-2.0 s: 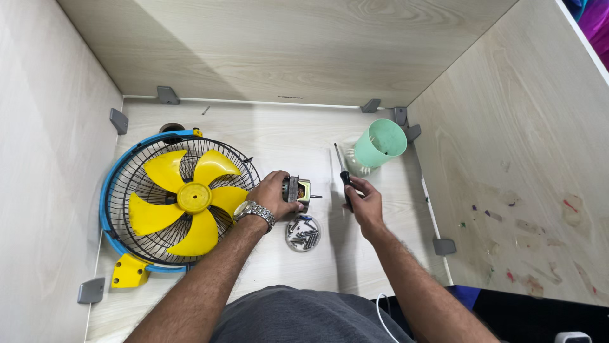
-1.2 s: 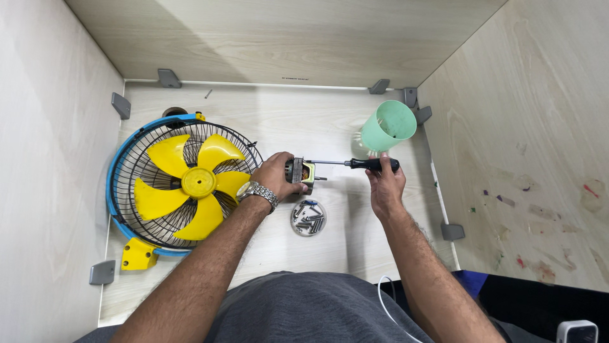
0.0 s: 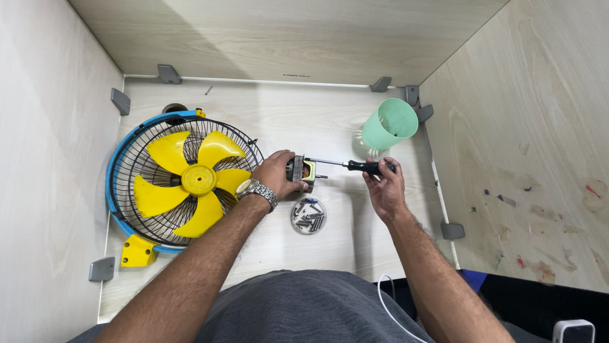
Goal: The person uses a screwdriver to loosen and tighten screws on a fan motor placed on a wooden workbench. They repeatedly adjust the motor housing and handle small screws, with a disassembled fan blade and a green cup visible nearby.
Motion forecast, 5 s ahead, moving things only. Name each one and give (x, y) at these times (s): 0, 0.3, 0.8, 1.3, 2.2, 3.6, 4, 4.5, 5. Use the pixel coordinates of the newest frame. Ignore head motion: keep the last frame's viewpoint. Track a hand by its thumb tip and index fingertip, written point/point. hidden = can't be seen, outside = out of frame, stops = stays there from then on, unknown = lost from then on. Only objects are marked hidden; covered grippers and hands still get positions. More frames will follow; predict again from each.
right hand: (382, 161)/(385, 159) (381, 164)/(384, 163) (383, 161)/(385, 161) (393, 158)/(382, 158) (387, 149)/(378, 154) (386, 156)/(377, 159) (385, 149)/(379, 163) (384, 154)/(377, 163) (383, 156)/(378, 164)

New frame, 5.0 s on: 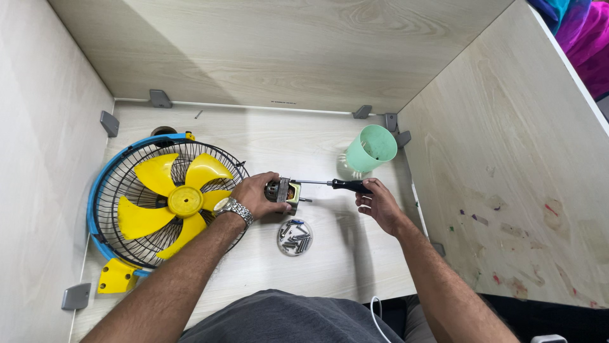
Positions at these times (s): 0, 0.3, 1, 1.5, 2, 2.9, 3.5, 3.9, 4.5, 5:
left hand: (290, 212)/(275, 180) (292, 215)/(276, 181) (293, 214)/(276, 180) (290, 219)/(276, 190) (277, 185)/(277, 184) stops

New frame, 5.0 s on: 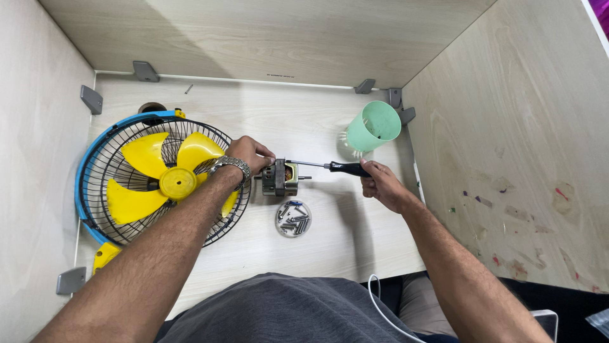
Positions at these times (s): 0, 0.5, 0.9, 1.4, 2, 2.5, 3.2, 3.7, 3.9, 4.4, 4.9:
left hand: (272, 162)/(273, 160) (273, 163)/(273, 160) (272, 163)/(272, 160) (272, 164)/(273, 161) (272, 165)/(272, 162) (272, 164)/(272, 162) (272, 163)/(273, 161) (283, 183)/(270, 160) (283, 192)/(272, 160) stops
right hand: (364, 158)/(368, 174) (365, 160)/(363, 176) (363, 158)/(369, 173) (364, 159)/(367, 163) (361, 149)/(370, 170) (368, 156)/(362, 164) (365, 161)/(362, 163) (366, 154)/(362, 161) (364, 155)/(361, 161) (362, 149)/(370, 165) (361, 141)/(369, 156)

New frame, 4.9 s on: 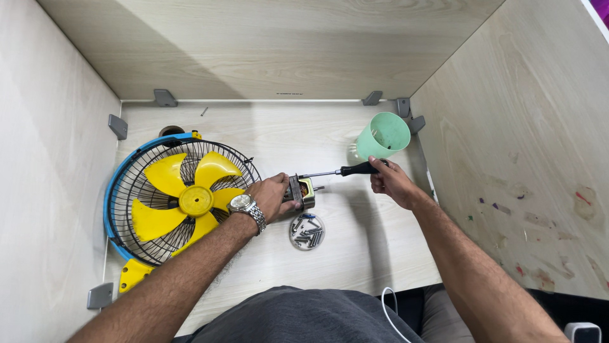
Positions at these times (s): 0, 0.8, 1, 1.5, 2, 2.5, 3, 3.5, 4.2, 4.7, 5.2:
right hand: (369, 155)/(378, 170) (380, 157)/(373, 168) (378, 159)/(372, 167) (371, 154)/(374, 167) (376, 153)/(381, 169) (378, 150)/(370, 157) (373, 149)/(381, 167) (374, 147)/(380, 162) (373, 147)/(378, 164) (374, 145)/(370, 154) (373, 141)/(377, 158)

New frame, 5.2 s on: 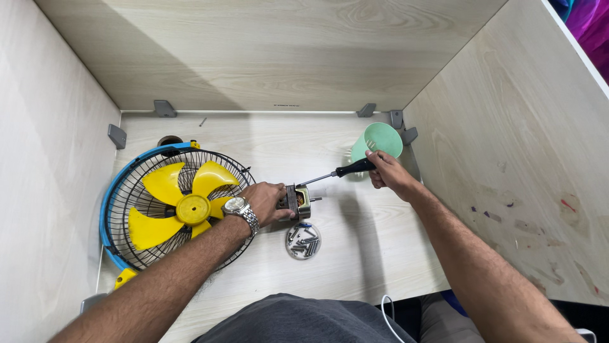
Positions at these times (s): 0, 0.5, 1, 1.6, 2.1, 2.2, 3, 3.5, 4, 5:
black-handled screwdriver: (339, 172) (339, 185) (339, 180) stops
right hand: (369, 150)/(374, 166) (370, 179)/(367, 186) (368, 165)/(373, 178) (367, 171)/(374, 181) (367, 167)/(376, 182) (366, 168)/(377, 182) (363, 166)/(372, 185) (366, 168)/(377, 182) (367, 166)/(377, 181) (368, 162)/(378, 177)

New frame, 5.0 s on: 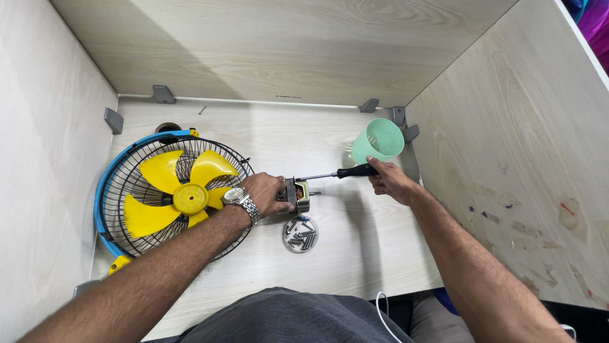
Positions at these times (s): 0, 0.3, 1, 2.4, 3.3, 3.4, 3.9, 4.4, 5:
black-handled screwdriver: (340, 173) (339, 177) (337, 175) (346, 190) (349, 202) (348, 203) (340, 206) (332, 212) (326, 215)
metal fan motor: (291, 195) (292, 196) (289, 195) (294, 197) (300, 180) (298, 178) stops
left hand: (291, 212)/(278, 188) (292, 211)/(279, 189) (290, 212)/(278, 188) (290, 221)/(288, 179) (298, 184)/(296, 158) (298, 179)/(296, 154) (281, 190)/(282, 181) (303, 234)/(307, 225) (295, 236)/(301, 231)
right hand: (370, 156)/(379, 173) (369, 160)/(381, 178) (366, 159)/(371, 175) (357, 213)/(356, 211) (348, 216)/(347, 228) (348, 217)/(346, 227) (340, 221)/(345, 224) (330, 230)/(340, 226) (325, 232)/(336, 227)

